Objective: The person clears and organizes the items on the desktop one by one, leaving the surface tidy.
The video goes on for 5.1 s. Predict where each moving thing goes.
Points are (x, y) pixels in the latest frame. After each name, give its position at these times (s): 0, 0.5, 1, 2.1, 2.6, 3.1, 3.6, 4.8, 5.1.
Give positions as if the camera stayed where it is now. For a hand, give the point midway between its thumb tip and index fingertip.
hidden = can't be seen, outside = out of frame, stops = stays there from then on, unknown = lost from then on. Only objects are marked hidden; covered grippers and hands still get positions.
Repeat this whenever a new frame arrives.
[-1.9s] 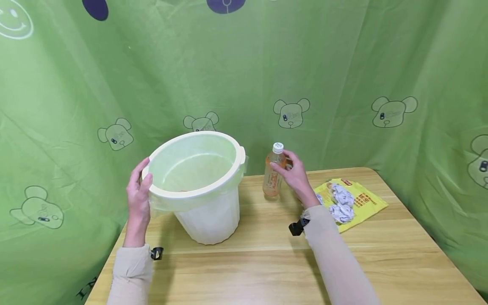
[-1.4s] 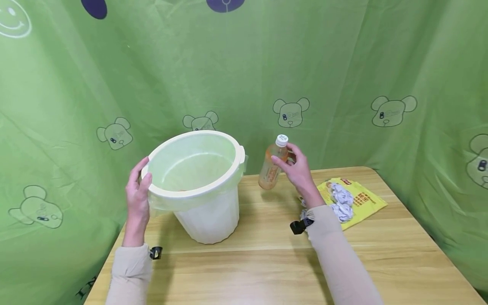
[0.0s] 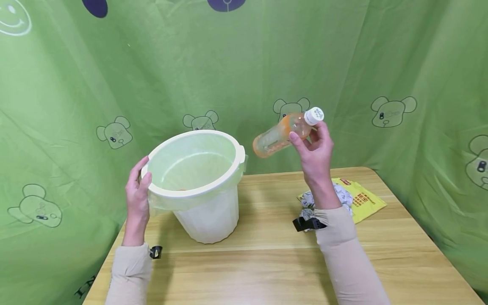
orange-labeled plastic bottle with white cap: (284, 135) (285, 128) (275, 126) (237, 138) (228, 145) (218, 159) (199, 182) stops
right hand: (308, 125) (312, 118) (305, 116) (265, 129) (251, 135) (231, 141) (229, 148) (252, 148) (269, 151)

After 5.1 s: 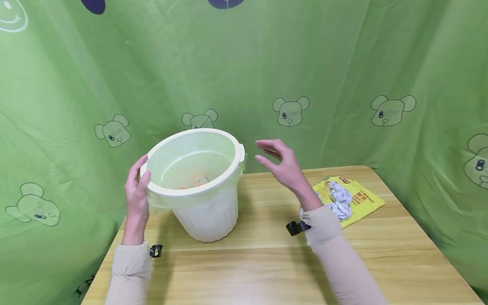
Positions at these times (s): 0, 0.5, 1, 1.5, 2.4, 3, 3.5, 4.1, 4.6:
white plastic trash bin with liner: (197, 184) (198, 183) (198, 184) (198, 184) (198, 184) (198, 184) (198, 184) (204, 184) (212, 184)
crumpled white paper ball: (341, 192) (341, 192) (341, 192) (341, 192) (338, 191) (338, 192) (339, 181) (320, 150) (280, 136)
left hand: (160, 163) (160, 163) (161, 163) (160, 163) (161, 162) (161, 162) (161, 162) (168, 163) (176, 163)
right hand: (269, 150) (307, 157) (337, 166) (351, 178) (352, 188) (351, 189) (353, 179) (337, 151) (298, 138)

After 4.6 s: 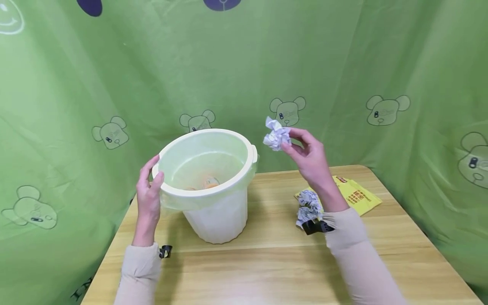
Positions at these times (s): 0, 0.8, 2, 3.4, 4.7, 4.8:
crumpled white paper ball: (277, 136) (233, 137) (228, 178) stops
right hand: (295, 138) (250, 140) (237, 153) (296, 155) (314, 191) (314, 192)

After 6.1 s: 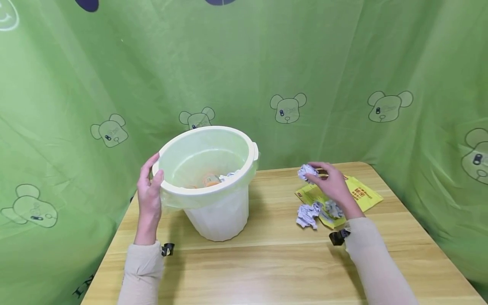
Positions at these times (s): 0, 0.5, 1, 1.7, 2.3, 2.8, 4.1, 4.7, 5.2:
crumpled white paper ball: (308, 173) (302, 162) (291, 151) (258, 140) (234, 145) (233, 150) hidden hidden hidden
right hand: (318, 168) (313, 158) (304, 147) (270, 137) (246, 142) (242, 148) (249, 149) (289, 157) (312, 190)

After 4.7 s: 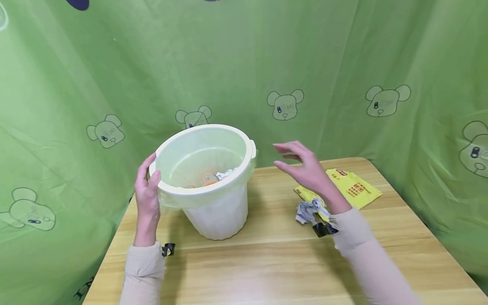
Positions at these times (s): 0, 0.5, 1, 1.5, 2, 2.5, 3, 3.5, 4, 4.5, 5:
crumpled white paper ball: (306, 213) (306, 213) (306, 213) (305, 213) (304, 213) (301, 212) (299, 210) (296, 205) (294, 201) (293, 193) (293, 185)
right hand: (287, 154) (311, 187) (314, 205) (314, 210) (315, 209) (313, 208) (313, 205) (313, 201) (312, 198) (311, 191) (311, 183)

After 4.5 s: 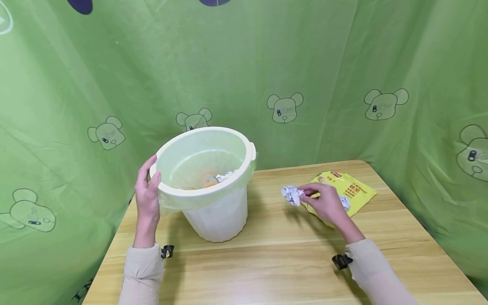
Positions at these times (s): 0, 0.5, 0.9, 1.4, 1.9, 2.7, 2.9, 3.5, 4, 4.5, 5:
crumpled white paper ball: (293, 195) (293, 187) (293, 178) (289, 163) (274, 142) (222, 142) (214, 147) (221, 172) stops
right hand: (310, 193) (311, 185) (312, 176) (309, 161) (295, 139) (245, 140) (237, 145) (231, 155) (231, 155) (243, 150) (289, 151)

